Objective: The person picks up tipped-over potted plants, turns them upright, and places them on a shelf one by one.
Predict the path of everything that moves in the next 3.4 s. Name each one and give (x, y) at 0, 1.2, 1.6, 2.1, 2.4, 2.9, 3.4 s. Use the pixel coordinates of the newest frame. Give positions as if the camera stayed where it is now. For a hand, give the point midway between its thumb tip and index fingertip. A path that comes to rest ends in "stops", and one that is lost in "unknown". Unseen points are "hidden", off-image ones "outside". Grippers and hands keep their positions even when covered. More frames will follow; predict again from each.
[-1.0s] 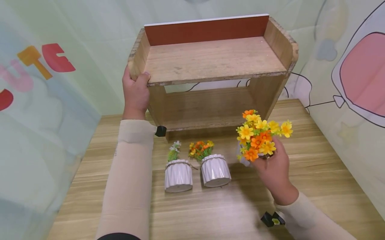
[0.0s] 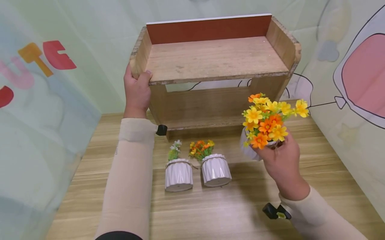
white pot with large yellow and orange flowers: (262, 135) (265, 127) (265, 126) (267, 122) (268, 119) (268, 116) (268, 109)
right hand: (249, 128) (250, 119) (250, 117) (253, 114) (255, 110) (255, 106) (254, 101)

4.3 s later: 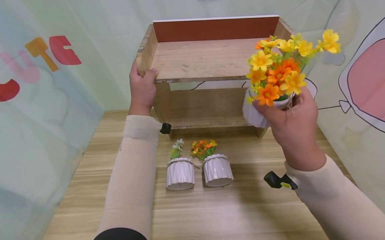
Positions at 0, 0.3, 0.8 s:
white pot with large yellow and orange flowers: (271, 94) (270, 89) (270, 81)
right hand: (256, 85) (255, 79) (255, 71)

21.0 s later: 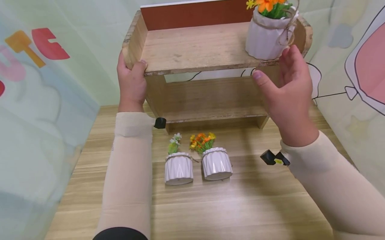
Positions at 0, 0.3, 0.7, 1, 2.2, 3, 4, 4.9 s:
right hand: (265, 59) (251, 78) (235, 99) (227, 110) (211, 147) (211, 158) (211, 155) (211, 148)

